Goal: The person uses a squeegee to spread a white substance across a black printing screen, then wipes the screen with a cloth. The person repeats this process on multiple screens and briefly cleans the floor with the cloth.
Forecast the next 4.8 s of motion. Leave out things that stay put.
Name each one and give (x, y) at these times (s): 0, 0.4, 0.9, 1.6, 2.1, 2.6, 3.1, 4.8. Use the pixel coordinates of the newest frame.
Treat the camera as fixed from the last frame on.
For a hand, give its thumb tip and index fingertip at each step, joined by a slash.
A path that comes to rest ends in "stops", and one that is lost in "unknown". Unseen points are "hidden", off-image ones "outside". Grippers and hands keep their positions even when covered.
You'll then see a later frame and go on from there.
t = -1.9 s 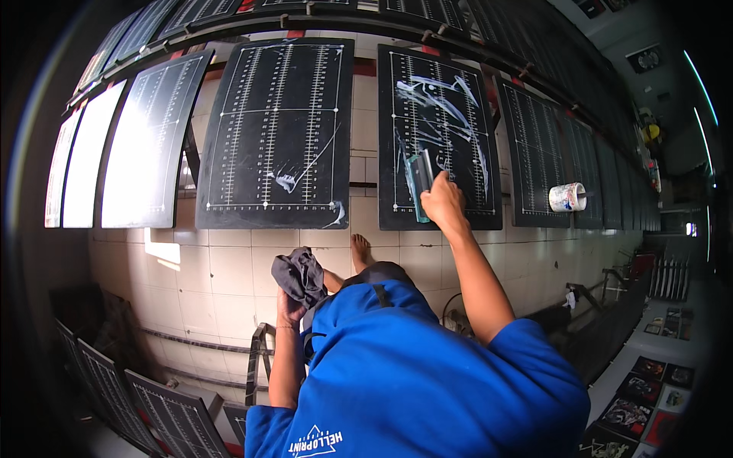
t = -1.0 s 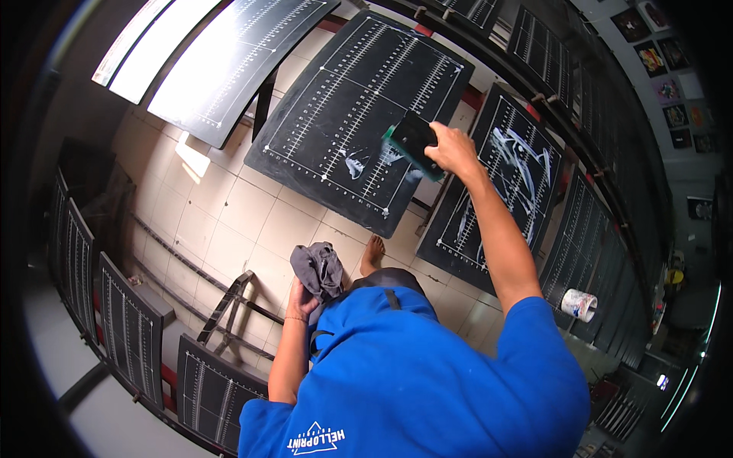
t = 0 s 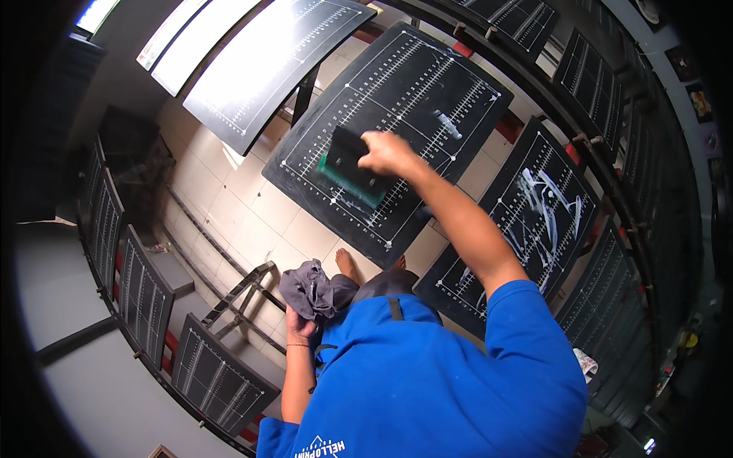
black squeegee with green blade: (355, 166) (368, 140) (444, 90) (441, 48) (418, 29) (407, 69) (382, 121) (367, 238)
gray cloth: (315, 291) (285, 259) (262, 218) (262, 209) (266, 208) (269, 207) (274, 211) (355, 269)
left hand: (292, 290)/(307, 280) (267, 256)/(284, 248) (252, 208)/(269, 207) (254, 201)/(269, 202) (258, 199)/(273, 202) (259, 198)/(276, 200) (269, 198)/(285, 202) (354, 245)/(372, 258)
right hand: (366, 157)/(371, 138) (383, 144)/(385, 126) (450, 95)/(459, 77) (456, 63)/(455, 50) (429, 42)/(431, 31) (430, 83)/(427, 71) (397, 131)/(392, 122) (372, 261)/(372, 245)

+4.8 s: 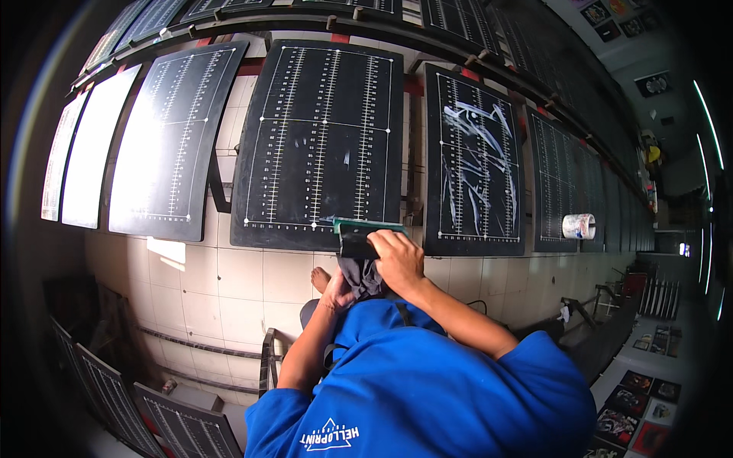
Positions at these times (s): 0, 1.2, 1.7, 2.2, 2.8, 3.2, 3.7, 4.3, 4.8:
black squeegee with green blade: (364, 237) (539, 215) (500, 171) (298, 110) (330, 70) (294, 183) (254, 222) (396, 238) (440, 186)
gray cloth: (361, 275) (353, 282) (348, 276) (345, 277) (359, 271) (385, 265) (394, 261) (388, 264) (390, 255)
left hand: (346, 255)/(368, 256) (341, 275)/(355, 267) (332, 266)/(352, 262) (327, 266)/(352, 269) (342, 266)/(364, 262) (365, 266)/(380, 254) (376, 263)/(387, 248) (373, 259)/(385, 242) (370, 258)/(382, 241)
right hand: (381, 252)/(373, 239) (531, 229)/(542, 216) (510, 193)/(512, 180) (317, 122)/(317, 111) (345, 83)/(341, 71) (319, 171)/(306, 169) (261, 200)/(246, 206) (410, 224)/(397, 231) (466, 175)/(450, 172)

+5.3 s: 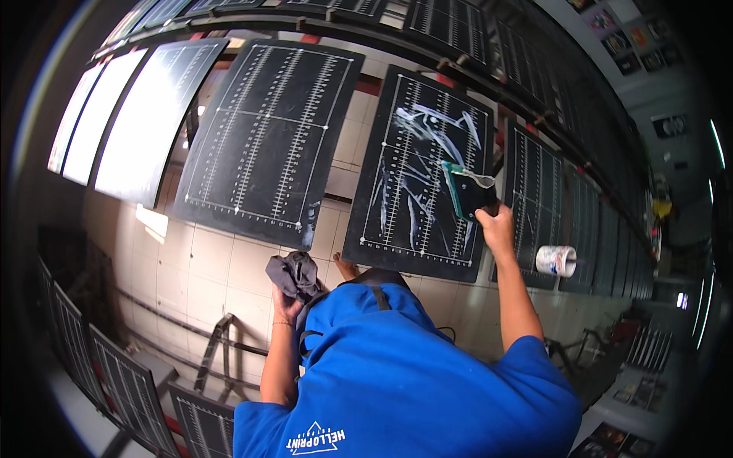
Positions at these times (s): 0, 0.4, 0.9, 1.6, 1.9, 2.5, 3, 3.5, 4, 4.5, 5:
black squeegee with green blade: (470, 190) (438, 270) (389, 228) (297, 272) (373, 227) (469, 225) (472, 209) (461, 216) (446, 225) (461, 245) (475, 248)
gray cloth: (294, 276) (285, 271) (281, 271) (280, 285) (275, 273) (280, 251) (313, 193) (321, 135) (317, 168) (302, 211) (344, 88)
left hand: (279, 268)/(296, 260) (271, 264)/(289, 258) (263, 263)/(284, 255) (265, 276)/(284, 269) (256, 265)/(273, 256) (265, 237)/(270, 242) (332, 198)/(327, 194) (346, 130)/(345, 129) (324, 188)/(322, 187) (314, 214)/(317, 208) (353, 96)/(353, 91)
right hand: (479, 211)/(482, 204) (446, 292)/(443, 272) (406, 252)/(407, 236) (318, 281)/(308, 269) (386, 253)/(389, 245) (479, 244)/(482, 243) (482, 233)/(485, 232) (461, 240)/(471, 255) (446, 250)/(452, 261) (462, 267)/(466, 262) (472, 266)/(477, 265)

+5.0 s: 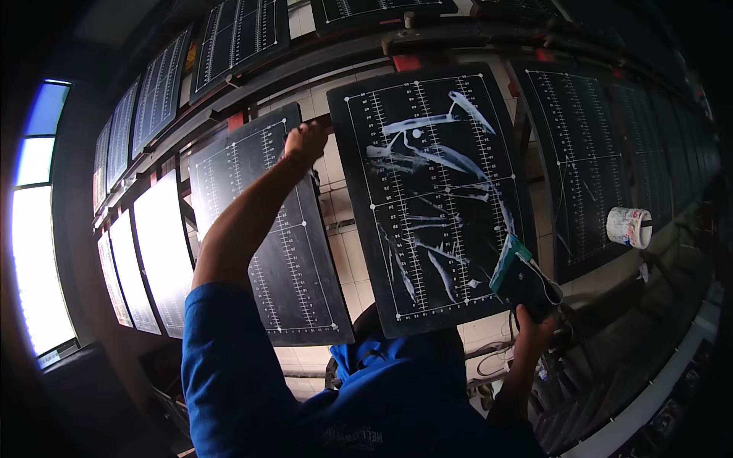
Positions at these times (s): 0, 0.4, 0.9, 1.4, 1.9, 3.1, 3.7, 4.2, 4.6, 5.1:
black squeegee with green blade: (525, 277) (533, 284) (520, 289) (439, 307) (401, 329) (639, 322) (616, 259) (361, 377) (319, 438) (335, 435)
gray cloth: (302, 142) (322, 165) (348, 373) (267, 335) (334, 343) (570, 258) hidden hidden hidden hidden
left hand: (317, 144)/(314, 138) (320, 162)/(313, 154) (340, 365)/(337, 369) (260, 333)/(260, 331) (322, 340)/(320, 336) (575, 247)/(574, 244) (457, 327)/(439, 316) (469, 450)/outside (472, 445)/outside outside
right hand: (522, 305)/(530, 296) (530, 309)/(538, 298) (524, 313)/(527, 307) (458, 330)/(460, 315) (414, 352)/(417, 328) (633, 340)/(637, 331) (621, 284)/(622, 255) (393, 385)/(369, 363) (333, 447)/(313, 432) (353, 443)/(332, 428)

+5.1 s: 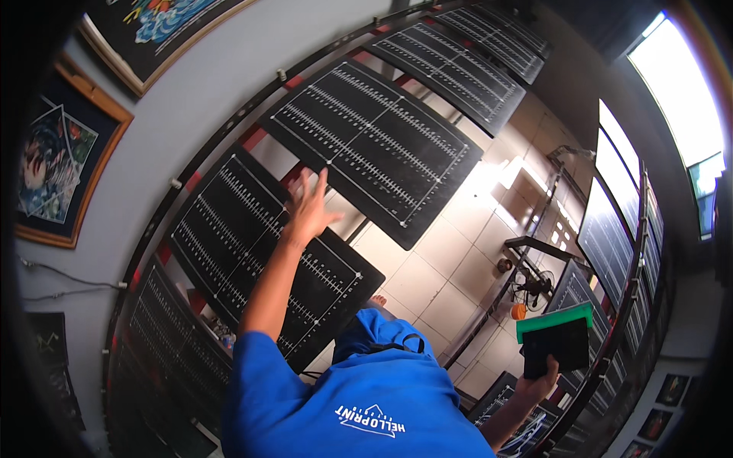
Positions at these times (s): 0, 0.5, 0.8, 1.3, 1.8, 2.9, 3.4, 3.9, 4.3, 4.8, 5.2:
black squeegee with green blade: (555, 340) (534, 399) (531, 421) outside outside (532, 436) (517, 418) (533, 410) (544, 415) (555, 424) (528, 416)
gray cloth: hidden hidden hidden hidden outside (476, 302) (469, 296) (456, 292) (445, 299) (458, 301) (445, 297)
left hand: (343, 218)/(324, 171) (379, 181)/(379, 140) (383, 165)/(386, 131) (481, 411)/(487, 409) outside (470, 302)/(472, 301) (467, 293)/(465, 294) (455, 292)/(451, 290) (443, 299)/(441, 295) (453, 299)/(452, 294) (444, 299)/(441, 295)
right hand: (552, 358)/(559, 345) (526, 412)/(536, 403) (521, 436)/(529, 432) outside outside (526, 443)/(525, 442) (504, 421)/(514, 423) (524, 416)/(533, 412) (533, 421)/(541, 418) (551, 427)/(556, 424) (517, 427)/(526, 424)

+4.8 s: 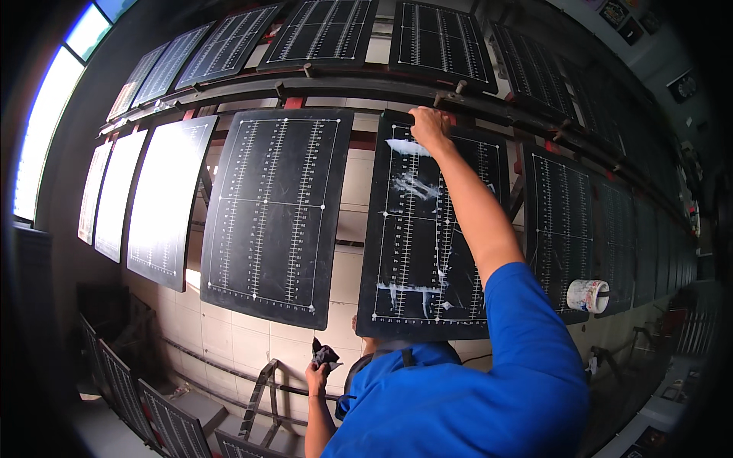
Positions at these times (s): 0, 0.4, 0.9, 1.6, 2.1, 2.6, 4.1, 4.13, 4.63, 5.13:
black squeegee with green blade: (403, 120) (406, 219) (454, 307) (458, 166) (453, 154) (477, 228) (412, 327) (419, 326) (404, 335) (396, 249)
gray cloth: (324, 356) (329, 361) (318, 344) (325, 358) (330, 350) (326, 353) (324, 353) (327, 349) (330, 335) (324, 348)
left hand: (326, 365)/(323, 368) (332, 364)/(330, 366) (320, 350)/(320, 351) (327, 366)/(325, 366) (332, 358)/(331, 355) (328, 359)/(327, 359) (327, 359)/(327, 359) (329, 357)/(328, 357) (328, 346)/(329, 342) (326, 355)/(327, 352)
right hand: (411, 125)/(403, 116) (430, 228)/(420, 215) (465, 325)/(462, 310) (471, 181)/(466, 169) (477, 167)/(466, 155) (492, 243)/(487, 227) (437, 342)/(428, 328) (441, 342)/(432, 327) (421, 348)/(411, 335) (416, 261)/(405, 246)

